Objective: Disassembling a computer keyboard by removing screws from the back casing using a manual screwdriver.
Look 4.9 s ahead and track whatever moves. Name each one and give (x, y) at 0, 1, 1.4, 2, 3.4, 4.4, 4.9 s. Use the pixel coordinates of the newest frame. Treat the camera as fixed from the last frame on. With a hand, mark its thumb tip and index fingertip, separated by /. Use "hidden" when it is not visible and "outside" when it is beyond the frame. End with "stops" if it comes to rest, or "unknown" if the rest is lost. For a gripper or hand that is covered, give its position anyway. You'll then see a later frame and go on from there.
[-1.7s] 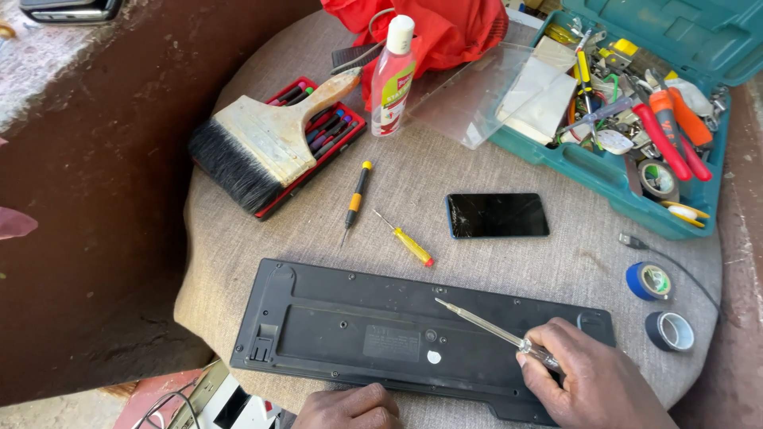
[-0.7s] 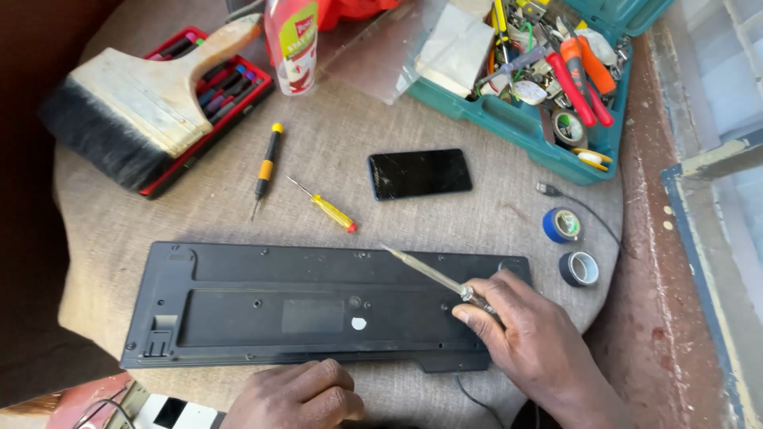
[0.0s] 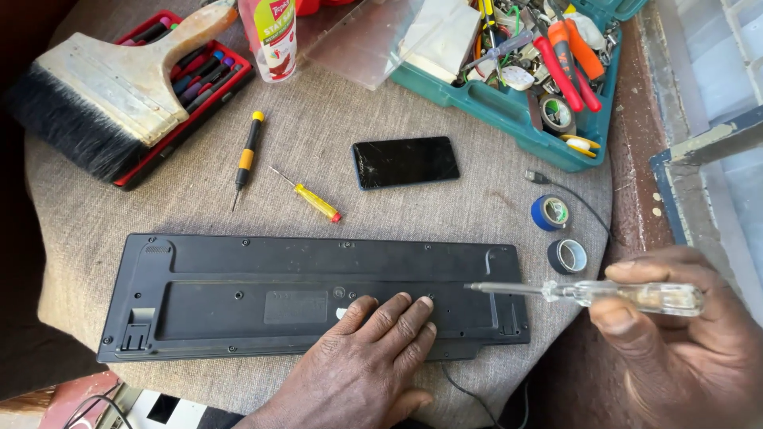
clear-handled tester screwdriver: (584, 293) (545, 294) (536, 291) (549, 287) (549, 280) (542, 274) (541, 274)
left hand: (432, 400)/(433, 327) (426, 391)/(432, 326) (426, 390)/(431, 326) (428, 390)/(432, 326) (433, 383)/(434, 327) stops
right hand: (599, 304)/(621, 278) (564, 300)/(592, 251) (552, 298)/(577, 248) (562, 292)/(590, 245) (576, 290)/(596, 236) (566, 279)/(588, 228) (567, 278)/(586, 227)

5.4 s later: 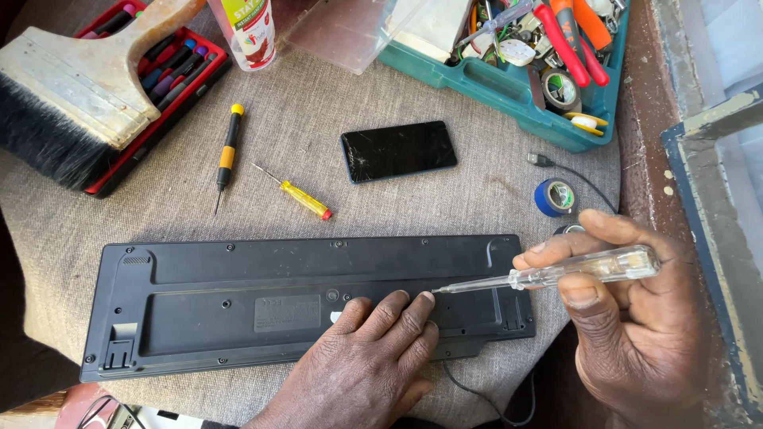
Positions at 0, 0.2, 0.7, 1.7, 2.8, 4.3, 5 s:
clear-handled tester screwdriver: (546, 275) (544, 285) (518, 292) (585, 289) (627, 303) (614, 317) (566, 293)
left hand: (435, 383)/(433, 324) (433, 382)/(432, 324) (422, 368)/(427, 328) (417, 301)/(419, 309) (424, 288)/(423, 293) (413, 287)/(413, 299) (429, 286)/(430, 291)
right hand: (576, 284)/(595, 224) (559, 290)/(592, 230) (508, 301)/(564, 261) (609, 276)/(699, 250) (662, 294)/(739, 255) (629, 309)/(727, 276) (576, 316)/(619, 261)

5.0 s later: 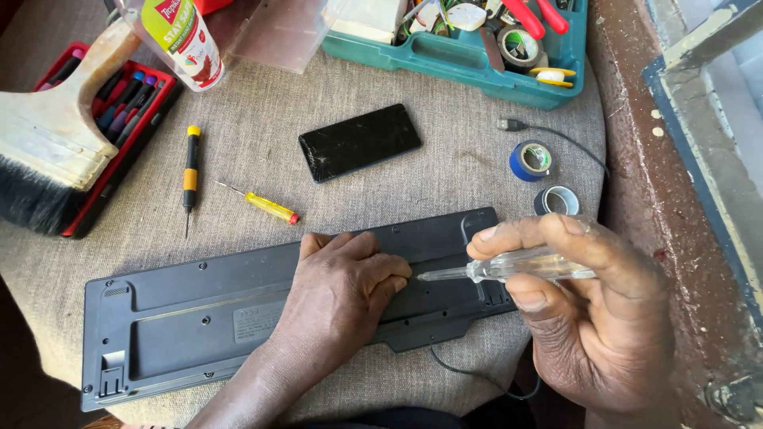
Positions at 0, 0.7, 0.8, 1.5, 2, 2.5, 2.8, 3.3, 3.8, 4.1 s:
clear-handled tester screwdriver: (508, 267) (488, 262) (487, 262) (484, 251) (474, 252) (466, 254) (455, 256) (455, 268) (508, 262) (524, 263)
left hand: (402, 276)/(406, 281) (404, 276)/(404, 283) (405, 276)/(404, 283) (402, 276)/(404, 286) (399, 275)/(402, 286) (401, 277)/(402, 285) (401, 276)/(398, 287) (399, 274)/(392, 293) (390, 280)/(399, 289) (397, 277)/(390, 292)
right hand: (524, 289)/(553, 225) (503, 280)/(519, 210) (500, 278)/(515, 208) (464, 250)/(529, 189) (471, 258)/(518, 196) (460, 260)/(501, 196) (429, 259)/(481, 200) (423, 267)/(480, 221) (505, 245)/(607, 196) (524, 240)/(626, 196)

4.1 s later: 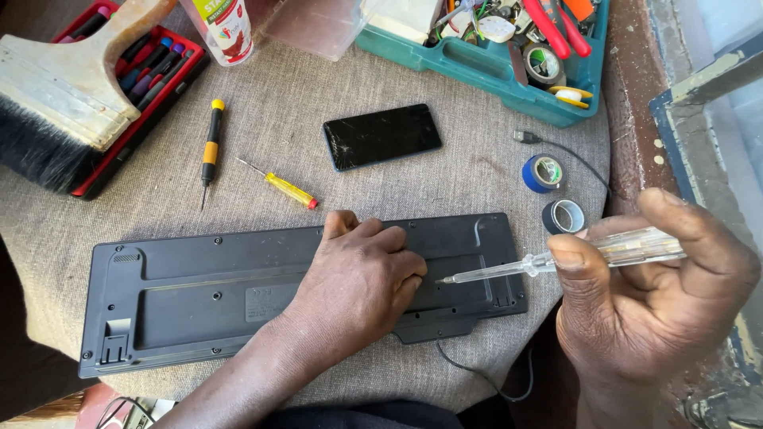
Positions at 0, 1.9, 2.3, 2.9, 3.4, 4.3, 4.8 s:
clear-handled tester screwdriver: (558, 261) hidden (511, 280) (492, 277) (309, 244) (198, 276) (180, 285)
left hand: (416, 269)/(406, 284) (197, 298)/(203, 303) (188, 319)/(194, 316) (190, 297)/(188, 317) (204, 300)/(204, 306) (198, 296)/(203, 304) (194, 294)/(204, 308)

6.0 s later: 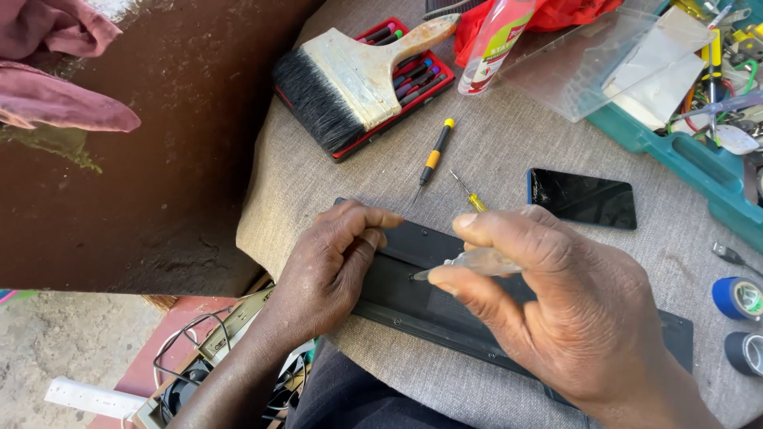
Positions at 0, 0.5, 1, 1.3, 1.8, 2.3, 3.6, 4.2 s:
clear-handled tester screwdriver: (472, 263) (441, 269) (428, 259) (436, 243) (450, 240) (440, 252) (455, 248) (440, 256)
left hand: (377, 232)/(401, 222) (364, 229)/(388, 210) (360, 230)/(385, 208) (357, 232)/(385, 205) (356, 228)/(381, 198) (357, 228)/(382, 196) (353, 250)/(323, 206) (353, 249)/(330, 212)
right hand: (440, 284)/(481, 223) (430, 287)/(419, 230) (420, 271)/(395, 202) (392, 241)/(430, 177) (428, 261)/(427, 158) (438, 262)/(409, 189) (421, 253)/(483, 218) (420, 288)/(446, 216)

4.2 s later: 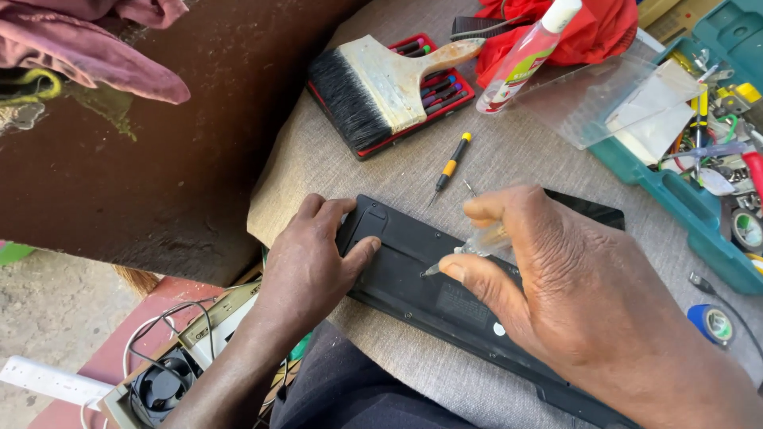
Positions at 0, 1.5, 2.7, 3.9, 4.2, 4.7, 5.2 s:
clear-handled tester screwdriver: (475, 248) (476, 269) (491, 247) (499, 247) (521, 272) outside (659, 12)
right hand: (453, 276)/(484, 212) (480, 294)/(481, 270) (453, 260)/(547, 228) (490, 279)/(554, 211) (501, 278)/(613, 296) outside (633, 41)/(614, 38)

